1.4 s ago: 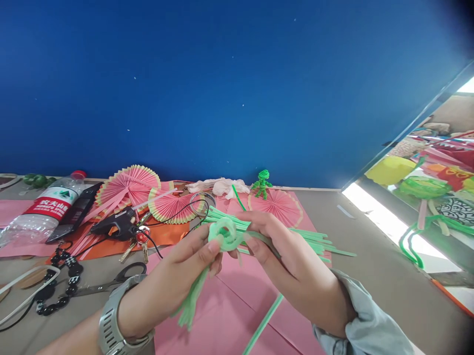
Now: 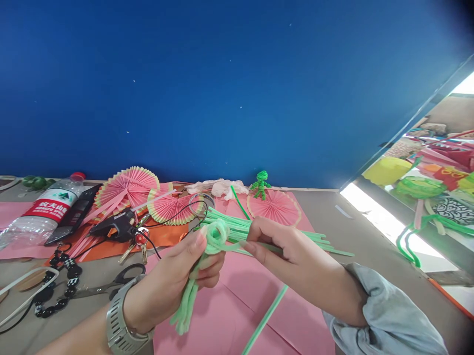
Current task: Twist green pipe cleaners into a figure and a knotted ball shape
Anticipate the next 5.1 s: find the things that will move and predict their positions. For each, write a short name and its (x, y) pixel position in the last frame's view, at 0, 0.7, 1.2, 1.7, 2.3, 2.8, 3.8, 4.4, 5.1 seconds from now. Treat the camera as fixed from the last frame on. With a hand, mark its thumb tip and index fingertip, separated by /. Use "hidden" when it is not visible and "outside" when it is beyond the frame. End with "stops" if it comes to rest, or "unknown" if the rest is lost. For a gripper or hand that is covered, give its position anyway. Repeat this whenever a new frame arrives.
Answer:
light green pipe cleaner figure with ball head: (216, 238) (226, 254) (225, 251) (231, 264) (233, 266) (236, 262) (234, 280) (238, 275) (220, 244)
left hand: (204, 229)/(211, 258) (221, 243)/(234, 259) (221, 238)/(227, 261) (228, 263)/(240, 269) (235, 279)/(240, 263) (230, 254)/(247, 258) (228, 270)/(239, 273) (241, 279)/(241, 262) (224, 241)/(233, 235)
right hand: (249, 242)/(261, 254) (242, 246)/(232, 242) (224, 267)/(221, 238) (233, 275)/(229, 252) (233, 285)/(221, 256) (237, 272)/(222, 254) (258, 269)/(252, 260) (249, 254)/(254, 270) (241, 259)/(219, 228)

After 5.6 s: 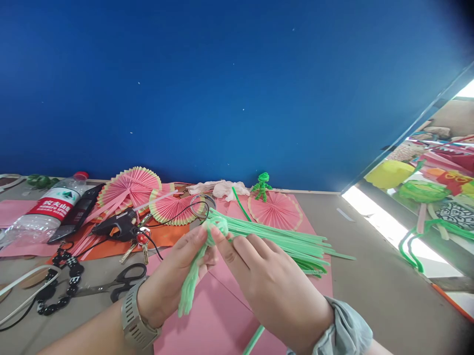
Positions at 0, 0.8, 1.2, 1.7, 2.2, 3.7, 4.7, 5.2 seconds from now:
light green pipe cleaner figure with ball head: (214, 233) (232, 265) (232, 267) (220, 244) (219, 244) (226, 258) (233, 266) (231, 267)
left hand: (206, 228)/(216, 235) (229, 262)/(236, 259) (237, 278)/(242, 255) (226, 251)/(228, 231) (229, 252)/(228, 232) (226, 244)/(237, 267) (228, 252)/(231, 286) (228, 255)/(229, 281)
right hand: (242, 261)/(214, 232) (247, 258)/(259, 264) (249, 245)/(251, 264) (240, 255)/(225, 241) (238, 256)/(223, 246) (246, 260)/(229, 248) (230, 255)/(240, 259) (234, 250)/(238, 260)

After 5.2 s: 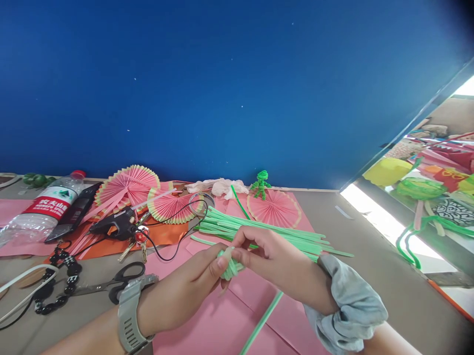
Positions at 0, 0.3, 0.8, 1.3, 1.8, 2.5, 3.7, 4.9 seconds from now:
light green pipe cleaner figure with ball head: (230, 264) (224, 253) (227, 257) (225, 262) (223, 258) (219, 258) (206, 238) (196, 231)
single light green pipe cleaner: (209, 243) (209, 243) (209, 243) (209, 243) (209, 243) (209, 243) (231, 249) (243, 233)
right hand: (232, 248)/(236, 257) (233, 255)/(222, 246) (225, 260)/(215, 246) (221, 274)/(217, 252) (219, 270)/(217, 249) (224, 265)/(218, 244) (232, 248)/(228, 247) (252, 234)/(254, 243)

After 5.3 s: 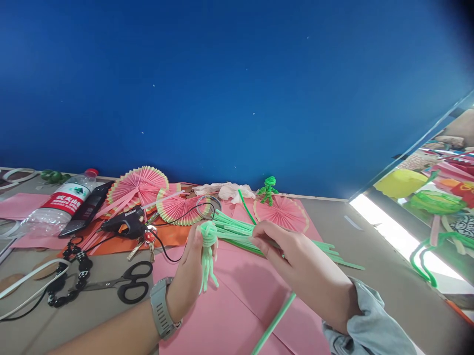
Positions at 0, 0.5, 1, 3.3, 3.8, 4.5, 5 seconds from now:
light green pipe cleaner figure with ball head: (208, 236) (210, 237) (210, 239) (214, 238) (212, 236) (215, 242) (245, 280)
single light green pipe cleaner: (256, 240) (277, 250) (296, 247) (272, 258) (269, 252) (262, 254) (271, 250)
left hand: (201, 230)/(213, 241) (203, 230)/(217, 237) (206, 226)/(216, 235) (204, 229)/(218, 234) (203, 228)/(221, 246) (206, 230)/(226, 239) (250, 289)/(254, 275)
right hand: (261, 238)/(260, 247) (258, 242)/(248, 249) (261, 245)/(247, 247) (264, 251)/(268, 263) (257, 242)/(261, 253) (248, 247)/(252, 261) (259, 248)/(265, 261)

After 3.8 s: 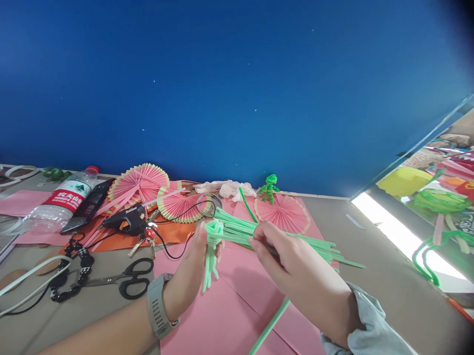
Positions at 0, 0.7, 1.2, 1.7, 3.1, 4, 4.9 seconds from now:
light green pipe cleaner figure with ball head: (213, 234) (216, 239) (246, 278) (231, 253) (218, 242) (237, 272) (226, 249)
single light green pipe cleaner: (270, 249) (264, 252) (273, 248) (322, 274) (237, 260) (249, 257) (245, 257)
left hand: (204, 225)/(222, 244) (207, 228)/(227, 237) (251, 286)/(255, 272) (239, 258)/(244, 244) (214, 225)/(225, 242) (248, 283)/(248, 255) (235, 251)/(243, 257)
right hand: (258, 240)/(263, 250) (249, 245)/(254, 258) (261, 245)/(267, 259) (258, 260)/(235, 250) (240, 257)/(236, 268) (253, 248)/(255, 265) (250, 263)/(227, 238)

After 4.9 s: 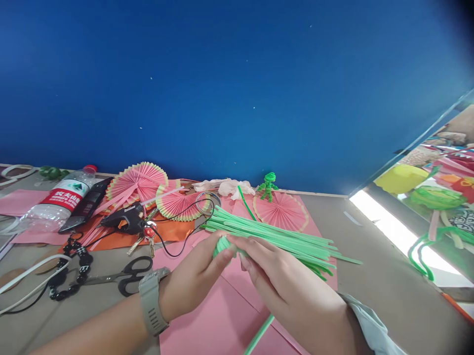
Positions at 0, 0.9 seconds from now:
light green pipe cleaner figure with ball head: (224, 247) (216, 252)
single light green pipe cleaner: (243, 253) (306, 278)
left hand: (233, 247)/(241, 253) (218, 234)/(231, 249)
right hand: (248, 260)/(225, 235) (237, 286)/(213, 245)

